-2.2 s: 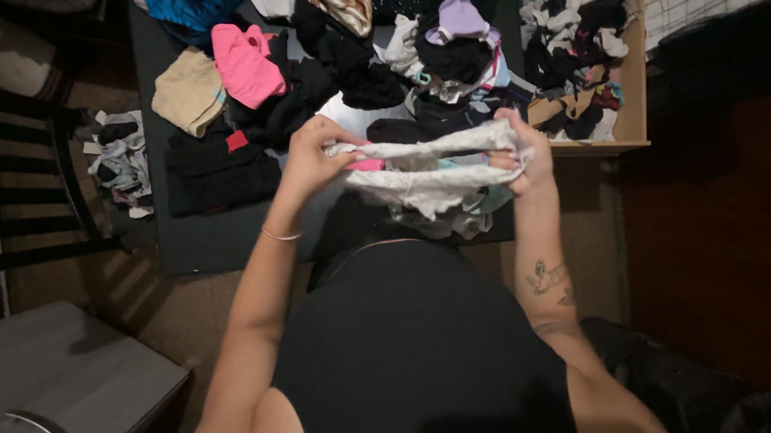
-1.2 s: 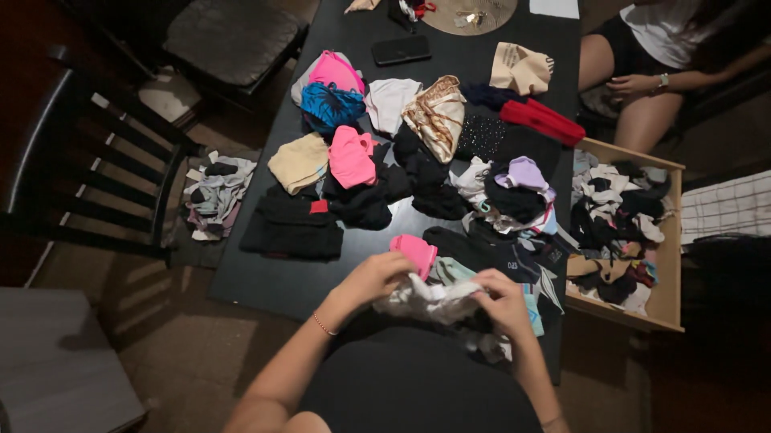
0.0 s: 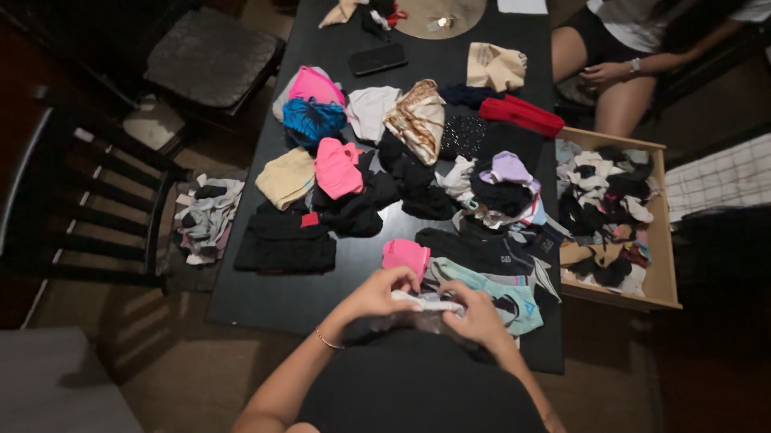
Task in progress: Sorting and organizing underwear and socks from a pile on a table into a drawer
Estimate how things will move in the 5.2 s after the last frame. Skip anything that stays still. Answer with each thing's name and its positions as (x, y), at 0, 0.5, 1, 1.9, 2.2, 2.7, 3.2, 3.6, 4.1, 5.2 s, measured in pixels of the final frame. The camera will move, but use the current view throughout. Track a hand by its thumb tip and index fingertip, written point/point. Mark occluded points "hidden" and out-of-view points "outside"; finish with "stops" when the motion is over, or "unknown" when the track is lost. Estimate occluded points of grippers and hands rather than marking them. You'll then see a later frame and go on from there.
white lace underwear: (425, 310) (424, 309) (427, 311) (428, 311) (435, 314) (440, 314) (441, 307) (436, 284) (446, 265) (488, 206)
left hand: (418, 308)/(417, 289) (420, 293)/(418, 288) (422, 288)/(411, 295) (416, 296)/(431, 292) (427, 308)/(434, 299) (414, 306)/(426, 296) (393, 287)/(397, 281) (363, 260)/(363, 261) (357, 244)/(357, 229) (383, 180)/(415, 183)
right hand: (442, 315)/(438, 291) (447, 300)/(440, 298) (441, 302)/(438, 295) (443, 306)/(438, 294) (445, 305)/(436, 286) (459, 306)/(446, 299) (496, 310)/(479, 308) (515, 305)/(502, 299) (526, 312)/(527, 278) (591, 226)/(575, 209)

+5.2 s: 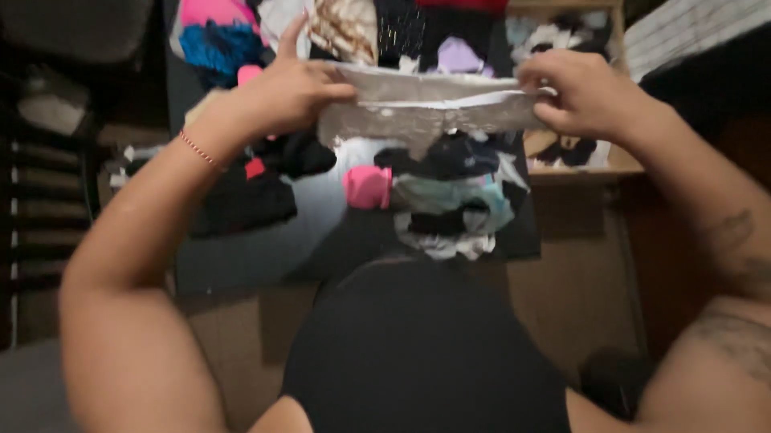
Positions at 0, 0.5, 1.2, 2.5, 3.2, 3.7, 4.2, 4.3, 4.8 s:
white lace underwear: (434, 106) (456, 105) (441, 105) (445, 202) (432, 186) (407, 204) (441, 181) (505, 93) (434, 76)
left hand: (314, 103)/(350, 99) (279, 54)/(327, 61) (296, 31)/(303, 32) (443, 124)/(442, 98) (395, 180)/(425, 167) (392, 181)/(393, 182) (314, 195)/(316, 189) (308, 204)/(310, 204) (311, 222)/(314, 217)
right hand: (545, 103)/(526, 87) (578, 90)/(554, 66) (548, 174)/(532, 154) (507, 142)/(522, 106) (465, 133)/(468, 123) (419, 216)/(419, 180) (453, 177)/(469, 205) (502, 115)/(510, 125) (442, 114)/(439, 77)

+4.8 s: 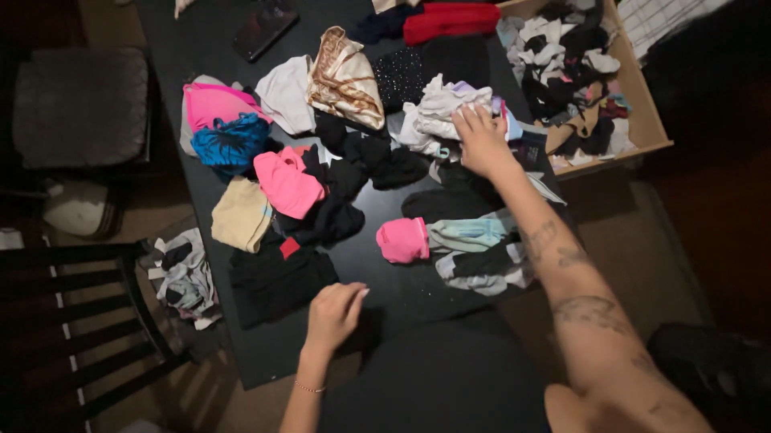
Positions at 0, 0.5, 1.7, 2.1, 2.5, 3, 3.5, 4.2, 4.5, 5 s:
thin black ankle sock: hidden hidden (590, 82) (567, 174) (505, 220) (471, 229) (463, 262) (459, 276) (442, 275) (454, 272)
left hand: (366, 292)/(367, 287) (452, 249)/(454, 241) (514, 246)/(510, 239) (548, 183)/(522, 161) (478, 247)/(464, 219) (420, 249)/(402, 232) (441, 261)/(442, 256) (460, 287)/(460, 287) (425, 288)/(428, 265) (440, 273)/(435, 265)
right hand: (464, 145)/(454, 111) (594, 130)/(599, 122) (612, 66)/(603, 53) (633, 157)/(616, 121) (558, 208)/(556, 207) (522, 232)/(522, 223) (484, 258)/(494, 246) (461, 274)/(463, 257) (454, 293)/(456, 268) (468, 271)/(450, 251)

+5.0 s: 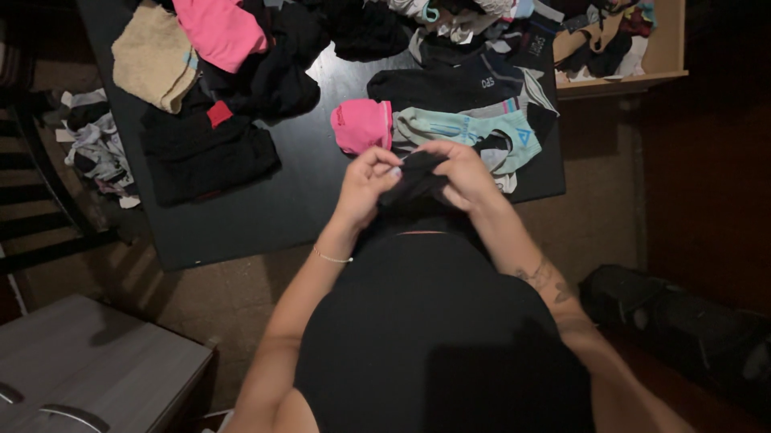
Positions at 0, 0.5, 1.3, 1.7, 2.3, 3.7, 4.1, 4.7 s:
thin black ankle sock: (416, 176) (409, 167) (414, 193) (355, 188) (335, 178) stops
mint green sock: (470, 127) (470, 127) (470, 127) (461, 126) (636, 129) (489, 55) stops
black sock with grey heel and toe: (492, 149) (492, 149) (492, 149) (492, 149) (599, 149) (502, 84) stops
plain black sock: hidden hidden hidden hidden hidden (439, 134) (428, 122) (443, 87)
left hand: (399, 171)/(394, 161) (383, 144)/(389, 132) (353, 165)/(356, 161) (301, 176)/(310, 160) (417, 134)/(424, 111) (442, 153)/(434, 144) (384, 131)/(391, 119) (388, 67)/(382, 57)
right hand: (431, 173)/(414, 147) (454, 145)/(401, 152) (475, 182)/(478, 161) (510, 142)/(523, 124) (658, 123)/(676, 119) (453, 139)/(456, 110) (465, 100)/(467, 97) (493, 108)/(452, 73)

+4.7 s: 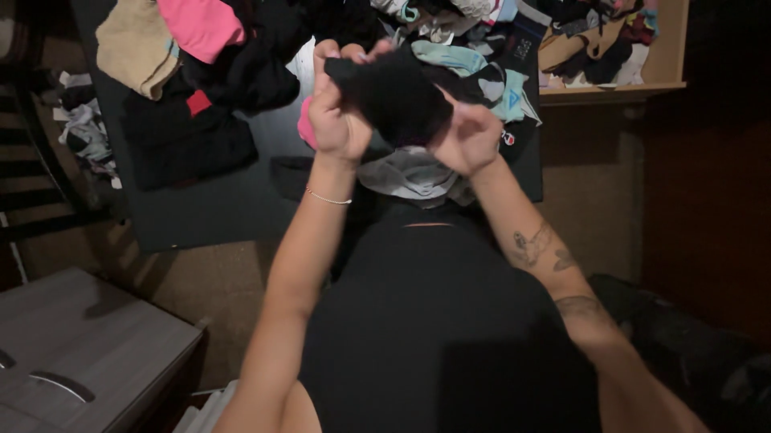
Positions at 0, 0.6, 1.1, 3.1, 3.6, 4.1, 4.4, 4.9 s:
thin black ankle sock: (293, 177) (293, 177) (329, 177) (279, 194) stops
mint green sock: (464, 60) (464, 60) (464, 60) (464, 60) (464, 60) (464, 60) (464, 60) (449, 122)
black sock with grey heel and toe: (479, 87) (479, 87) (479, 87) hidden hidden hidden (423, 87) hidden
plain black sock: (395, 96) (420, 134) (414, 144) (329, 173) (324, 192) stops
black sock with grey logo: (398, 89) (398, 89) (398, 89) hidden hidden hidden (402, 79) (375, 94)
left hand: (340, 73)/(336, 63) (338, 188)/(333, 186) (303, 171)/(309, 167) (334, 177)/(333, 152) (400, 143)/(409, 115) (364, 155)/(372, 144) (361, 155)/(372, 145) (414, 127)/(433, 97)
right hand: (450, 118)/(413, 81) (454, 127)/(451, 121) (434, 134)/(438, 133) unknown

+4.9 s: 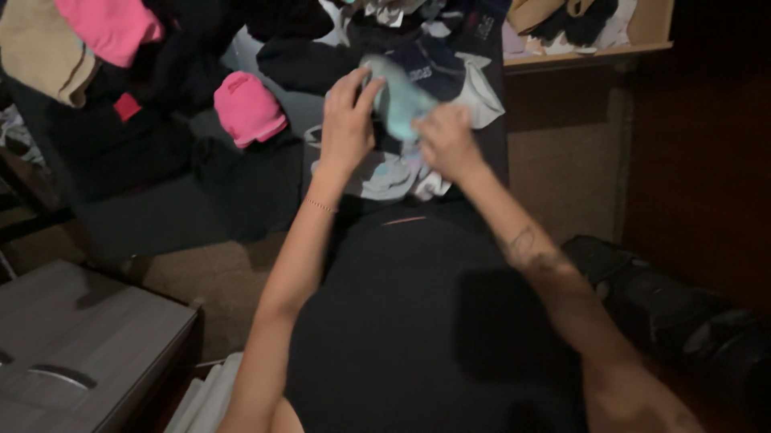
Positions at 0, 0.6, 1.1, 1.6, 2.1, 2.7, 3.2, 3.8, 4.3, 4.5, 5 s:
mint green sock: (404, 102) (423, 107) (393, 130) stops
navy sport sock: (424, 66) (424, 66) (451, 38) (437, 69) (437, 64) (436, 67) (435, 67) (435, 66) (435, 67) (436, 69) (434, 60)
left hand: (366, 110)/(380, 76) (395, 107)/(399, 81) (373, 130)/(361, 94) (351, 116)/(346, 112) (353, 123)/(350, 116) (351, 124)/(350, 120) (349, 123)/(350, 119) (350, 122)/(350, 117) (349, 121)/(350, 114) (349, 121)/(348, 107) (347, 116)/(338, 89)
right hand: (428, 135)/(416, 122) (445, 80)/(454, 50) (430, 72)/(446, 54) (429, 83)/(440, 74) (430, 79)/(444, 74) (428, 79)/(444, 74) (428, 80)/(443, 74) (428, 78)/(442, 72) (430, 77)/(445, 74) (430, 80)/(445, 74) (459, 83)/(461, 68)

